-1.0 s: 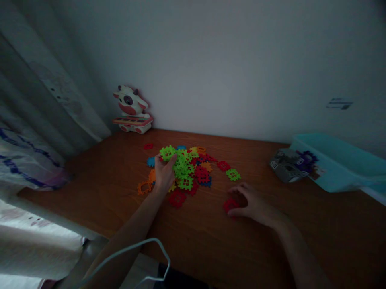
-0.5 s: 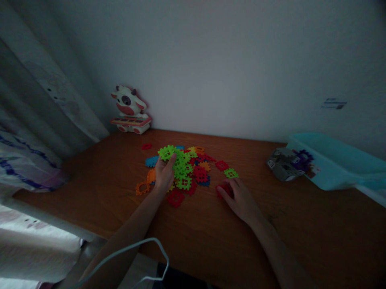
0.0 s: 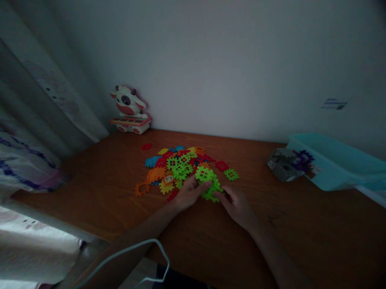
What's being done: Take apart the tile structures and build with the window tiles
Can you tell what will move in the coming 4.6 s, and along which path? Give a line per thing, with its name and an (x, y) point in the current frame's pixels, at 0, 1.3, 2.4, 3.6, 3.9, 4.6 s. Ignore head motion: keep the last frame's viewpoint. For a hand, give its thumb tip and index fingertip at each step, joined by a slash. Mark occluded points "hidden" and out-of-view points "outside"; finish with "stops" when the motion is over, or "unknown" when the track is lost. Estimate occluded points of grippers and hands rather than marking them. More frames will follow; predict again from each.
green tile structure: (208, 183) (211, 191) (212, 189) (202, 173) (197, 166) (197, 166)
large gray window tile structure: (283, 165) (283, 165) (283, 165) (288, 164) (285, 167) (214, 173)
left hand: (210, 182)/(210, 181) (213, 197)/(216, 193) (210, 180)/(211, 183) (197, 180)/(197, 165) (207, 199)/(214, 190) (209, 182)/(206, 169)
right hand: (215, 192)/(215, 192) (217, 186)/(215, 180) (214, 188)/(217, 182) (283, 173)/(304, 168) (274, 178)/(286, 175) (227, 183)/(224, 181)

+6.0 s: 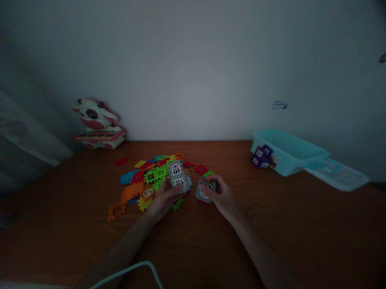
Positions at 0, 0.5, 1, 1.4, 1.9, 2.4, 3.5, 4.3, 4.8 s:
large gray window tile structure: (179, 177) (182, 185) (194, 199) (191, 209) (189, 206) stops
small gray window tile cube: (206, 190) (221, 173) (224, 168) stops
left hand: (181, 186)/(178, 175) (184, 191)/(184, 179) (194, 203)/(197, 189) (186, 186)/(194, 198) (178, 186)/(189, 196) (176, 185)/(183, 199) (182, 184)/(183, 198) (185, 185)/(181, 205) (181, 182)/(183, 201)
right hand: (201, 186)/(206, 182) (216, 178)/(221, 170) (196, 188)/(192, 190) (183, 211)/(185, 211) (183, 205)/(187, 212) (184, 204)/(187, 216) (186, 207)/(187, 218) (191, 204)/(192, 212) (184, 211)/(184, 208)

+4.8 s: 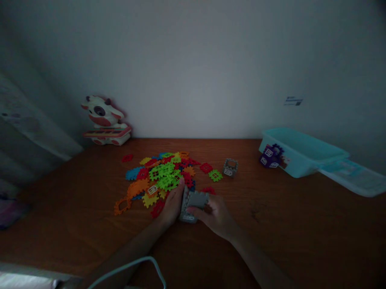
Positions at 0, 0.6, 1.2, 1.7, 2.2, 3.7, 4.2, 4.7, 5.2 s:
large gray window tile structure: (192, 206) (190, 205) (198, 196) (200, 199) (201, 194) (195, 193) (192, 193) (195, 194) (197, 191)
plain gray square tile: hidden hidden (222, 179) (224, 183) (227, 182) (227, 186) (221, 186) (226, 186) (224, 184)
left hand: (186, 180)/(187, 199) (181, 181)/(182, 196) (191, 187)/(195, 191) (189, 185)/(198, 193) (190, 187)/(197, 191) (185, 184)/(189, 188) (185, 183)/(185, 188) (189, 187)/(194, 190) (190, 186)/(187, 193)
right hand: (189, 209)/(189, 207) (193, 208)/(189, 203) (210, 183)/(207, 188) (211, 182)/(208, 183) (213, 180)/(209, 181) (203, 189)/(203, 185) (200, 189)/(200, 188) (202, 188)/(202, 183) (203, 186)/(202, 184)

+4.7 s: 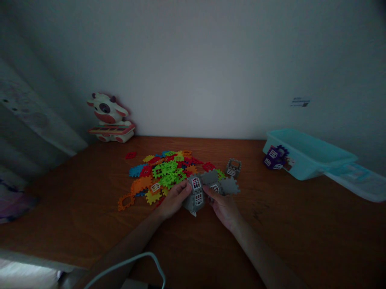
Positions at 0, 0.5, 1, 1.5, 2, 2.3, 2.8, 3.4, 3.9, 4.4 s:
large gray window tile structure: (198, 193) (200, 190) (204, 187) (205, 188) (206, 189) (202, 189) (193, 186) (192, 185) (193, 186) (198, 193)
plain gray square tile: (230, 186) (227, 184) (234, 186) (236, 185) (241, 186) (233, 189) (238, 185) (241, 191) stops
left hand: (192, 186)/(197, 189) (193, 185)/(190, 192) (196, 193)/(195, 189) (200, 202)/(192, 193) (201, 199)/(193, 192) (201, 194)/(197, 189) (193, 181)/(195, 185) (192, 179)/(194, 182) (196, 184)/(194, 182) (197, 188)/(198, 181)

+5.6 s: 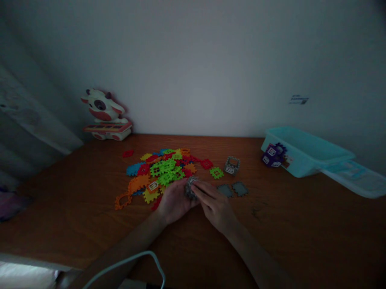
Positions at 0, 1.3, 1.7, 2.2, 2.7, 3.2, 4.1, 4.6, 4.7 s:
large gray window tile structure: (192, 189) (190, 183) (195, 186) (184, 180) (157, 167) (153, 179) stops
small gray window tile cube: (232, 165) (232, 165) (232, 165) (232, 165) (232, 165) (232, 165) (233, 164) (219, 174) (214, 175)
plain gray square tile: (240, 189) (240, 189) (240, 189) (240, 189) (229, 188) (219, 187) (209, 190) stops
plain gray square tile: (224, 190) (224, 190) (224, 190) (224, 190) (222, 189) (210, 192) (198, 192) (196, 192) (195, 192)
left hand: (187, 180)/(196, 180) (188, 182)/(187, 174) (193, 191)/(196, 175) (190, 182)/(187, 172) (165, 168)/(162, 157) (181, 180)/(180, 167) (197, 203)/(203, 202) (198, 202)/(203, 194) (197, 199)/(200, 181)
right hand: (201, 196)/(189, 186) (200, 186)/(199, 183) (204, 183)/(190, 186) (208, 181)/(195, 178) (212, 186)/(226, 177) (211, 184)/(214, 182) (226, 176)/(233, 162) (217, 176)/(219, 173) (212, 181)/(213, 174)

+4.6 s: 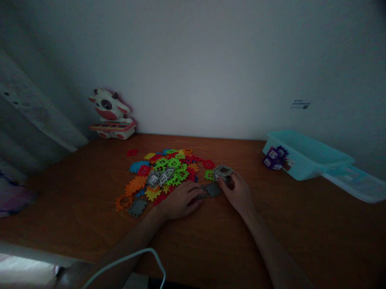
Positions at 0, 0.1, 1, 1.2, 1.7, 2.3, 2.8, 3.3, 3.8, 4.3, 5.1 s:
small gray window tile cube: (223, 174) (219, 175) (198, 197) (199, 197) (205, 185) (206, 190) (203, 189) (207, 193) (201, 191) (198, 184) (198, 180)
left hand: (201, 201)/(206, 194) (200, 199)/(204, 181) (190, 203)/(195, 189) (190, 197)/(195, 192) (196, 180)/(194, 181) (207, 198)/(204, 194) (201, 191)/(203, 189) (206, 202)/(205, 198) (203, 190)/(201, 191) (193, 179)/(195, 176) (190, 179)/(185, 185)
right hand: (220, 177)/(222, 174) (215, 181)/(216, 174) (200, 214)/(201, 198) (201, 208)/(204, 199) (206, 188)/(205, 189) (211, 186)/(204, 182) (207, 187)/(203, 184) (214, 184)/(210, 183) (209, 182)/(209, 186) (216, 180)/(212, 179) (209, 184)/(210, 180)

